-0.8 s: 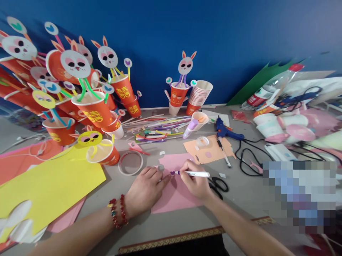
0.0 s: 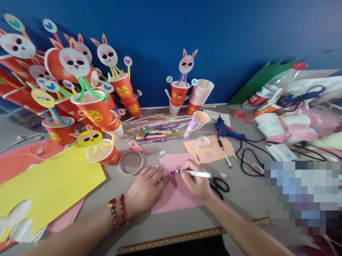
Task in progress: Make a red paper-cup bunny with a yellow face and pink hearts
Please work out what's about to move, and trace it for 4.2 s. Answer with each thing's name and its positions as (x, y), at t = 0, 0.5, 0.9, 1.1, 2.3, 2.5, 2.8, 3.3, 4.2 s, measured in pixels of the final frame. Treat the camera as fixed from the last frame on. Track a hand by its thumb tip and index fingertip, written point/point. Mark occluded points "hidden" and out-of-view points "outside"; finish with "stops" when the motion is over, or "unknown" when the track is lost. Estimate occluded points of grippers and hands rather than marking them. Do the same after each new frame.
white marker with purple tip: (193, 174) (194, 173) (195, 174) (196, 173) (249, 233) (246, 234) (250, 238) (236, 197) (197, 184)
small pink paper circle: (209, 154) (209, 154) (209, 154) (209, 154) hidden hidden hidden hidden (179, 179)
left hand: (160, 184)/(170, 178) (160, 184)/(170, 178) (160, 184)/(170, 178) (160, 183)/(171, 177) (210, 163)/(208, 161) (215, 158)/(210, 156) (212, 156)/(208, 154) (197, 162)/(196, 161) (177, 183)/(177, 181)
right hand: (183, 169)/(185, 176) (183, 169)/(185, 176) (183, 170)/(186, 175) (184, 169)/(186, 175) (234, 233)/(230, 214) (242, 244)/(235, 219) (242, 242)/(231, 220) (222, 183)/(213, 171) (185, 180)/(179, 168)

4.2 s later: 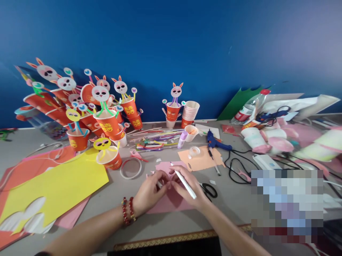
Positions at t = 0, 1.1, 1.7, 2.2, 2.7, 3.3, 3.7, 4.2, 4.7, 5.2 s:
white marker with purple tip: (185, 184) (193, 181) (193, 176) (189, 179) (189, 179) (188, 179) (189, 178) stops
left hand: (168, 184)/(169, 182) (167, 196)/(174, 189) (162, 194)/(175, 186) (165, 196)/(173, 187) stops
right hand: (176, 182)/(170, 170) (181, 177)/(180, 178) (181, 177)/(182, 182) (179, 179)/(180, 185) (178, 179)/(178, 184) (178, 179)/(179, 185) (179, 179)/(180, 185) stops

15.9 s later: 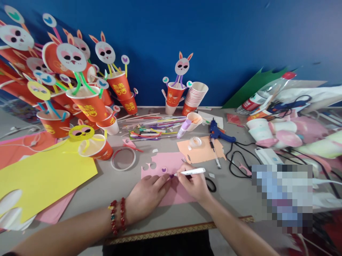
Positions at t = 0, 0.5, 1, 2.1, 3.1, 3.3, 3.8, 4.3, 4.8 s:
white marker with purple tip: (190, 172) (201, 171) (207, 175) (189, 211) hidden hidden (166, 158) (164, 143) (158, 145)
left hand: (160, 189)/(171, 180) (159, 188)/(171, 183) (162, 183)/(163, 181) (172, 212)/(171, 215) (180, 249)/outside (180, 238)/(178, 247) (159, 160)/(158, 161) (157, 144)/(160, 142) (164, 170)/(165, 169)
right hand: (179, 171)/(181, 179) (186, 169)/(187, 170) (195, 172)/(193, 172) (202, 210)/(194, 208) (183, 236)/(189, 242) (183, 224)/(190, 233) (194, 165)/(191, 167) (214, 157)/(210, 162) (202, 159)/(200, 164)

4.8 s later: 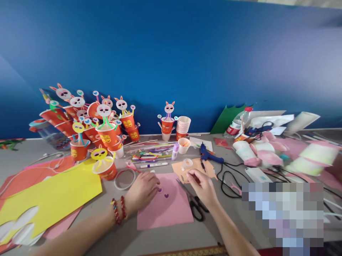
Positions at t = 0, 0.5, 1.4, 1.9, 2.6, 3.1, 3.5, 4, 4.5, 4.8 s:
large thin roll of tape: (125, 178) (125, 178) (125, 178) (125, 178) (125, 178) (125, 178) (125, 178) (125, 178) (126, 177) (145, 178)
left hand: (158, 186)/(160, 186) (165, 200)/(168, 194) (163, 197)/(167, 195) (163, 198)/(168, 200) (166, 195)/(169, 190) (155, 191)/(160, 187) (156, 192)/(161, 188) (158, 191)/(161, 189) (124, 186)/(131, 181) (140, 190)/(142, 190)
right hand: (188, 174)/(189, 179) (183, 176)/(184, 182) (181, 177)/(182, 183) (182, 178)/(183, 183) (171, 196)/(172, 197) (174, 193)/(173, 196) (175, 191)/(173, 195) (176, 190)/(176, 193) (178, 186)/(177, 189) (177, 185)/(175, 187)

